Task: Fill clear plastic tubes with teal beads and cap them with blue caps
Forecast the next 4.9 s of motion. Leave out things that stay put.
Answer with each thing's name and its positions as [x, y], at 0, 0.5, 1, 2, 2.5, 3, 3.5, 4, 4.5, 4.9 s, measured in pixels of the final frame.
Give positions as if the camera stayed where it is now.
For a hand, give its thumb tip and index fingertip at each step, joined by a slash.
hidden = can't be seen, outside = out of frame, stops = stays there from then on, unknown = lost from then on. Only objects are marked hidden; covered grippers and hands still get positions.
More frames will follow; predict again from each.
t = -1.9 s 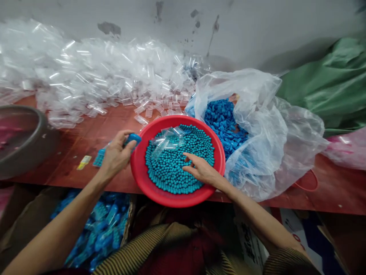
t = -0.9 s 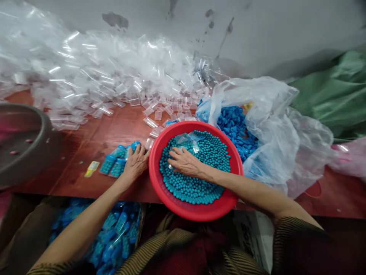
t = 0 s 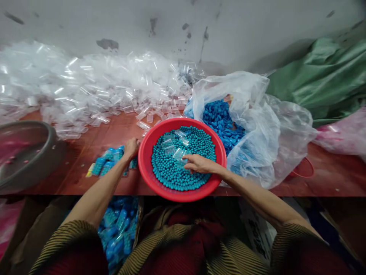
clear plastic tube: [178, 155] [185, 168] [186, 155] [198, 154] [197, 151] [195, 157] [201, 159] [201, 155] [201, 152] [194, 151]
left hand: [141, 142]/[139, 140] [152, 124]/[155, 119] [187, 159]/[187, 160] [204, 153]/[201, 152] [202, 149]/[200, 148] [196, 152]/[196, 154] [201, 163]/[205, 157] [198, 165]/[196, 161] [208, 151]/[203, 149] [201, 151]/[196, 148]
right hand: [184, 166]/[180, 161] [188, 171]/[186, 169] [190, 153]/[184, 154] [217, 144]/[216, 134] [223, 139]/[221, 137] [222, 141]/[220, 139] [221, 142]/[220, 138] [220, 142]/[219, 138] [220, 142]/[220, 134] [224, 139]/[221, 136]

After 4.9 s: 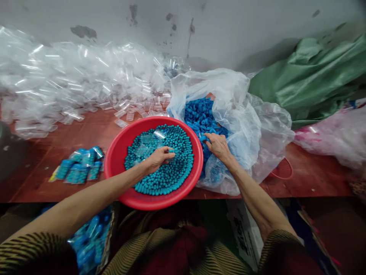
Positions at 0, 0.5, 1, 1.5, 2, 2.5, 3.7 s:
clear plastic tube: [170, 154] [165, 163] [153, 164] [154, 165] [151, 164] [151, 165] [154, 164]
handful of blue caps: [204, 139] [184, 135] [175, 156] [175, 156] [175, 156] hidden hidden
handful of blue caps: hidden hidden hidden [213, 132] [176, 143] [175, 158] hidden
blue cap: hidden hidden hidden hidden hidden [171, 149] [157, 158]
left hand: [177, 154]/[174, 151] [172, 161]/[168, 159] [160, 163]/[158, 160] [161, 163]/[159, 159] [159, 163]/[157, 160] [158, 163]/[157, 161] [161, 167]/[162, 155]
right hand: [205, 141]/[203, 137] [186, 138]/[184, 136] [202, 138]/[207, 130] [211, 131]/[208, 129] [176, 143]/[175, 143] [169, 155]/[168, 153] [163, 159]/[159, 157]

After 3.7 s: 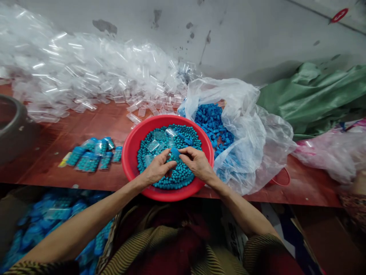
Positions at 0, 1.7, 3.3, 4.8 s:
clear plastic tube: hidden hidden [155, 145] [185, 152]
left hand: [179, 161]/[178, 151] [175, 157]/[174, 150] [152, 148]/[153, 145] [191, 155]/[188, 156]
right hand: [181, 154]/[177, 152] [182, 153]/[180, 142] [182, 153]/[187, 152] [190, 157]/[190, 155]

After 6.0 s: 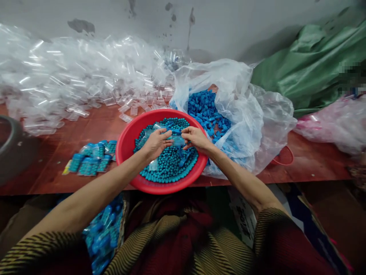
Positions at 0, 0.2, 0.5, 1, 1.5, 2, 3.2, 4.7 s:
clear plastic tube: [176, 141] [174, 146] [173, 135] [170, 157] [174, 148] [177, 146] [170, 144] [164, 149]
blue cap: hidden hidden hidden hidden hidden [187, 136] [171, 140] [164, 145]
left hand: [175, 134]/[171, 133] [174, 142]/[171, 135] [173, 137]/[174, 125] [174, 155]/[172, 154] [179, 143]/[178, 147] [181, 139]/[181, 142] [173, 143]/[172, 143] [168, 151]/[167, 138]
right hand: [181, 137]/[181, 133] [181, 144]/[178, 140] [173, 144]/[176, 142] [176, 147]/[178, 150] [179, 146]/[179, 147] [184, 136]/[183, 138] [176, 141]/[171, 140] [161, 166]/[162, 136]

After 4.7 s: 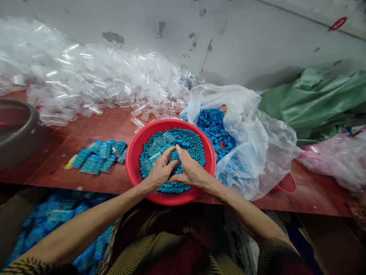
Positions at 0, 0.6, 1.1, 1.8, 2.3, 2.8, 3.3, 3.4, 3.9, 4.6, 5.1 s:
clear plastic tube: [174, 158] [172, 159] [113, 148] [122, 148] stops
clear plastic tube: hidden hidden hidden [169, 160] [171, 159] [173, 158] stops
blue cap: [175, 154] [172, 155] [152, 149] [125, 143] stops
blue cap: hidden hidden hidden hidden hidden hidden hidden hidden [188, 156] [176, 156] [177, 155]
left hand: [180, 160]/[179, 148] [178, 158]/[179, 153] [118, 140]/[113, 129] [166, 166]/[168, 166] [169, 177]/[169, 174] unknown
right hand: [169, 175]/[174, 145] [167, 174]/[171, 146] [164, 171]/[169, 168] [183, 159]/[186, 159] [188, 170]/[187, 174] [190, 153]/[195, 155] [192, 149]/[193, 153] [191, 151]/[191, 150] [190, 157]/[184, 155] [183, 156]/[181, 160] [188, 151]/[184, 146]

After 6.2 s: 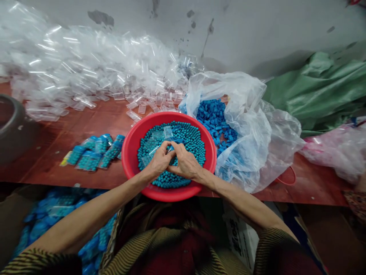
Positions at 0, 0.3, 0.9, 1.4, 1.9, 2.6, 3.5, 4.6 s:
clear plastic tube: [171, 154] [154, 145] [116, 131] stops
clear plastic tube: hidden hidden hidden [161, 155] [163, 154] [175, 148] [183, 159] [173, 156]
blue cap: [171, 149] [157, 140] [115, 128] stops
blue cap: hidden hidden hidden hidden hidden hidden [190, 158] [177, 151]
left hand: [178, 152]/[176, 148] [159, 146]/[159, 139] [131, 137]/[135, 133] [102, 145]/[107, 140] [165, 156]/[167, 151] [178, 146]/[172, 144] [189, 158]/[187, 159] [179, 158]/[175, 154]
right hand: [165, 167]/[168, 143] [173, 162]/[174, 142] [162, 158]/[156, 156] [159, 160]/[159, 160] [165, 161]/[165, 159] [180, 153]/[178, 147] [196, 148]/[191, 149] [181, 152]/[173, 149]

